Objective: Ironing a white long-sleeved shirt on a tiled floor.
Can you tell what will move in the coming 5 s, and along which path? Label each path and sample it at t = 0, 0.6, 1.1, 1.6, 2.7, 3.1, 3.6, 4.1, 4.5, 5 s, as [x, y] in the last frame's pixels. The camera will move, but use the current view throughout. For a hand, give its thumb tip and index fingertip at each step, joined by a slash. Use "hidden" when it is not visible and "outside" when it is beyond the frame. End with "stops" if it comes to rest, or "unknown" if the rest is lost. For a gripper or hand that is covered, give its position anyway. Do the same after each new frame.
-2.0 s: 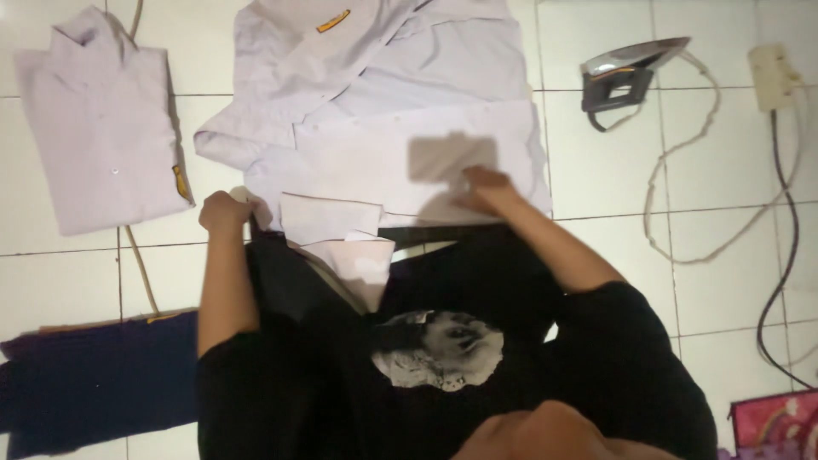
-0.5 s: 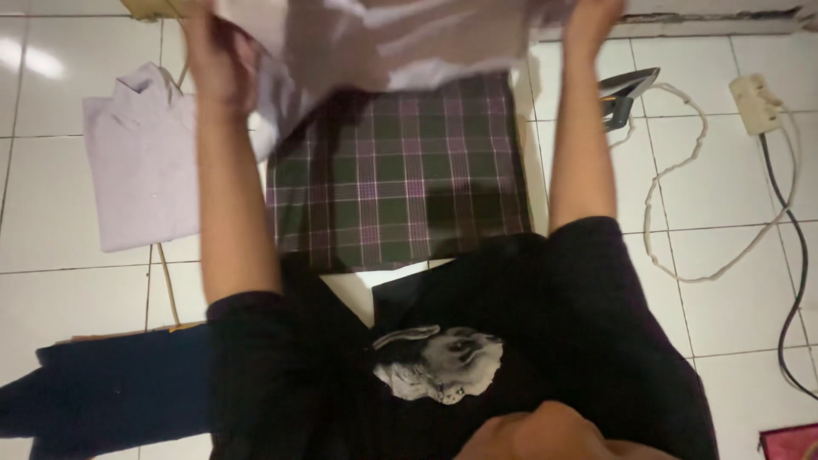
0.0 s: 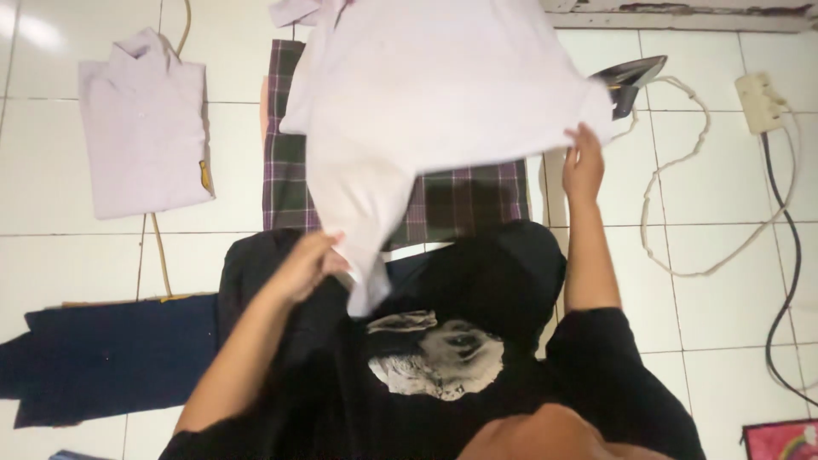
white long-sleeved shirt: [428, 102] [437, 139] [423, 138] [413, 133] [412, 135] [422, 144] [413, 150] [419, 141] [419, 159] [428, 178]
left hand: [337, 236]/[350, 240] [314, 145]/[348, 153] [307, 166]/[309, 181] [338, 210]/[328, 217] [242, 81]/[288, 103] [309, 96]/[283, 89] [366, 184]/[363, 151] [440, 270]/[411, 271] [413, 253]/[394, 245] [408, 297]/[397, 290]
right hand: [575, 145]/[569, 129] [594, 191]/[585, 197] [578, 203]/[580, 206] [561, 203]/[562, 205] [488, 115]/[494, 107] [522, 61]/[528, 51] [470, 131]/[476, 105] [558, 191]/[573, 174] [528, 219]/[540, 214] [403, 307]/[409, 273]

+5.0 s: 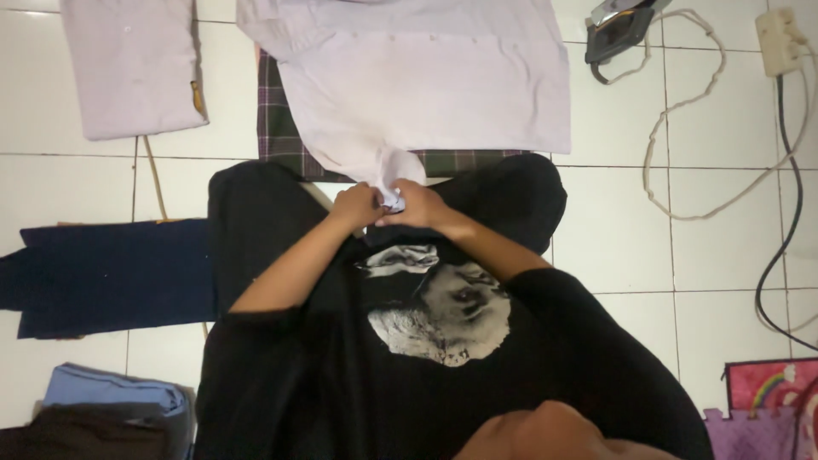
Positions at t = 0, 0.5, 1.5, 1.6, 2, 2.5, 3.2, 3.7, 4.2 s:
white long-sleeved shirt: [415, 77] [434, 85] [434, 59] [433, 62] [432, 76] [431, 80] [435, 73] [428, 76] [427, 61]
left hand: [388, 213]/[376, 205] [367, 175]/[370, 141] [357, 164]/[361, 152] [357, 169]/[359, 158] [352, 178]/[357, 165] [350, 181]/[358, 174] [362, 180]/[360, 170] [353, 177]/[346, 167] [390, 130]/[398, 126]
right hand: [382, 225]/[390, 189] [433, 184]/[429, 179] [413, 193]/[407, 178] [437, 185]/[441, 176] [531, 181]/[520, 160] [500, 203]/[512, 153] [515, 224]/[516, 205] [492, 252]/[484, 245] [425, 111]/[429, 120]

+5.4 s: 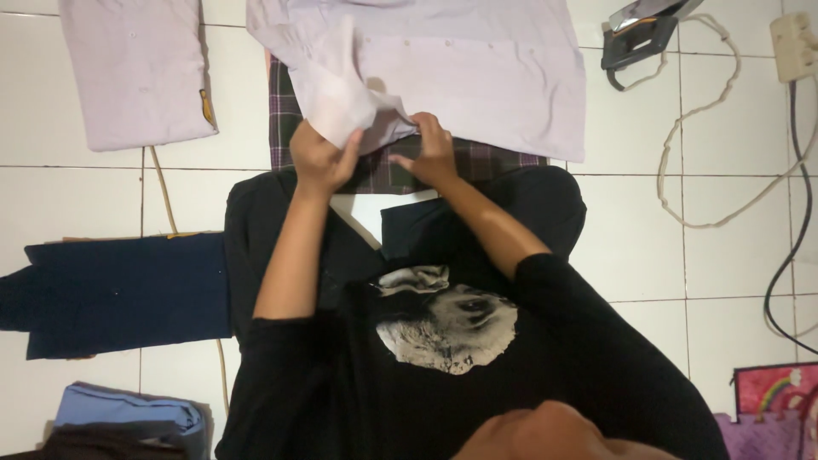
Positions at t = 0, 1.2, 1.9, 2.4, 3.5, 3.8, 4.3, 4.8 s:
white long-sleeved shirt: [428, 70] [426, 81] [417, 93] [428, 93] [415, 69] [424, 65] [437, 64] [430, 52]
corded clothes iron: [643, 33] [643, 33] [643, 33] [643, 33] [567, 23] [449, 137] [467, 122] [410, 116]
left hand: [356, 125]/[350, 119] [341, 131]/[334, 146] [398, 231]/[401, 217] [400, 205]/[366, 235] [287, 116]/[283, 129] [321, 140]/[312, 152] [331, 137]/[327, 146] [323, 132]/[321, 142]
right hand: [393, 153]/[411, 116] [410, 168]/[397, 169] [433, 234]/[412, 221] [479, 249]/[465, 216] [534, 36]/[560, 16] [431, 141]/[441, 122] [442, 128]/[464, 114] [392, 110]/[409, 95]

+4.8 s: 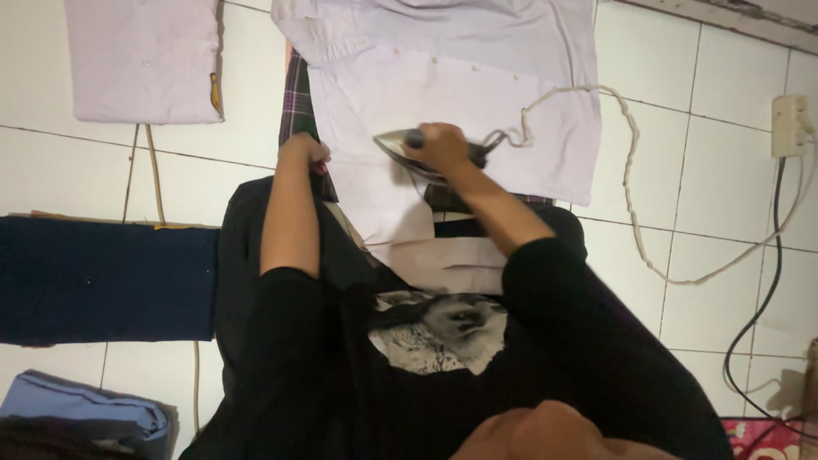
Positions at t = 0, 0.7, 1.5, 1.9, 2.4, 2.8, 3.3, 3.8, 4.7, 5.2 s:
white long-sleeved shirt: [441, 102] [442, 91] [426, 94] stops
corded clothes iron: [428, 152] [422, 142] [336, 124] [351, 112] [330, 93] [349, 95] [342, 100] [328, 111] [352, 118] [334, 94]
left hand: [328, 157]/[325, 166] [325, 154]/[320, 161] [253, 68]/[257, 71] [247, 66]/[255, 67] [243, 62]/[256, 69] [250, 63]/[260, 72] [246, 65]/[252, 67] [236, 64]/[244, 64] [232, 64]/[243, 65] [256, 71]/[266, 82]
right hand: [403, 146]/[420, 135] [395, 141]/[410, 129] [313, 135]/[328, 121] [334, 107]/[352, 94] [310, 82]/[330, 72] [329, 79]/[353, 74] [322, 86]/[346, 79] [310, 96]/[335, 89] [332, 116]/[351, 103] [316, 79]/[338, 70]

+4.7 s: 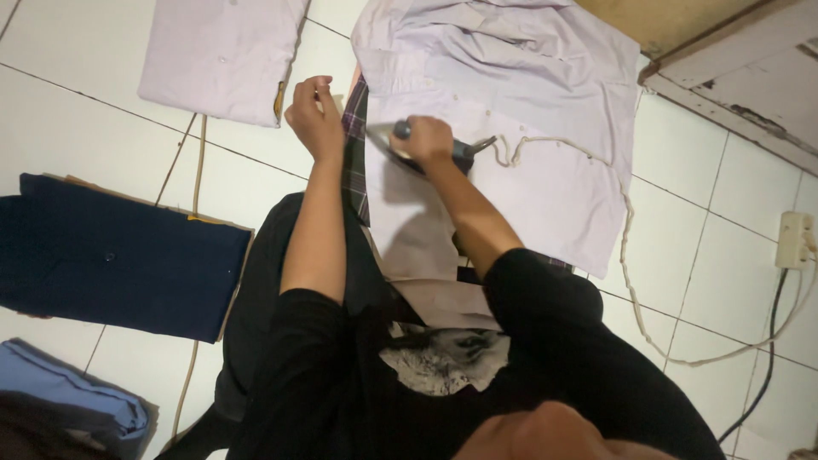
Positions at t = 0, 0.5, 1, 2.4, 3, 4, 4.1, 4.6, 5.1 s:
corded clothes iron: [419, 146] [409, 123] [437, 117] [414, 159] [470, 181] [434, 138] [434, 128] [442, 142] [439, 129]
left hand: [321, 79]/[328, 81] [336, 89]/[339, 100] [365, 150]/[349, 149] [347, 123]/[337, 130] [361, 163]/[346, 154] [360, 162]/[348, 154] [360, 161]/[349, 154] [362, 159]/[350, 151] [362, 151]/[349, 145]
right hand: [386, 142]/[404, 134] [379, 107]/[399, 103] [409, 103]/[430, 99] [387, 155]/[407, 149] [447, 171]/[460, 166] [406, 132]/[424, 125] [407, 118]/[425, 111] [415, 129]/[435, 126] [420, 108]/[441, 109]

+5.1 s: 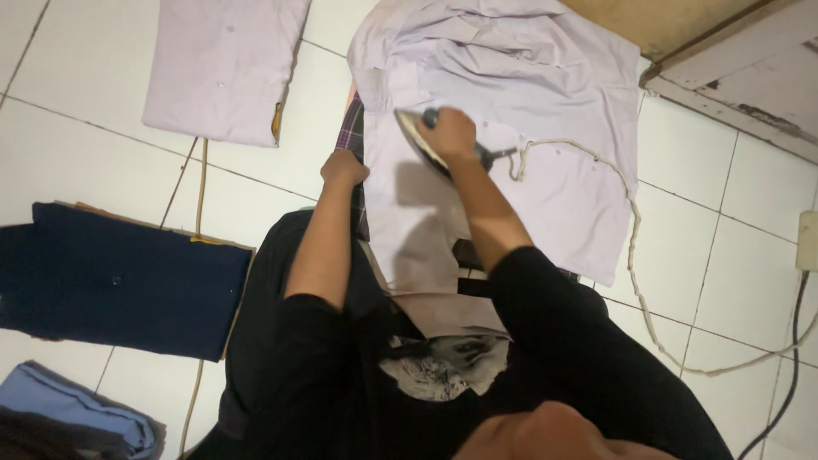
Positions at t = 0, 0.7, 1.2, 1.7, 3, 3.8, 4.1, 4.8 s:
corded clothes iron: [437, 143] [440, 146] [425, 134] [416, 146] [456, 135] [498, 140] [501, 154] [533, 159]
left hand: [363, 168]/[350, 162] [379, 90]/[370, 74] [366, 93]/[362, 87] [364, 166]/[356, 165] [363, 163]/[349, 162] [367, 163]/[347, 161] [364, 164]/[350, 166] [360, 163]/[351, 170]
right hand: [417, 123]/[438, 123] [430, 124]/[449, 121] [427, 99]/[439, 86] [417, 119]/[428, 105] [468, 104]/[478, 90] [506, 108]/[520, 97] [506, 126]/[519, 113] [538, 131]/[552, 120]

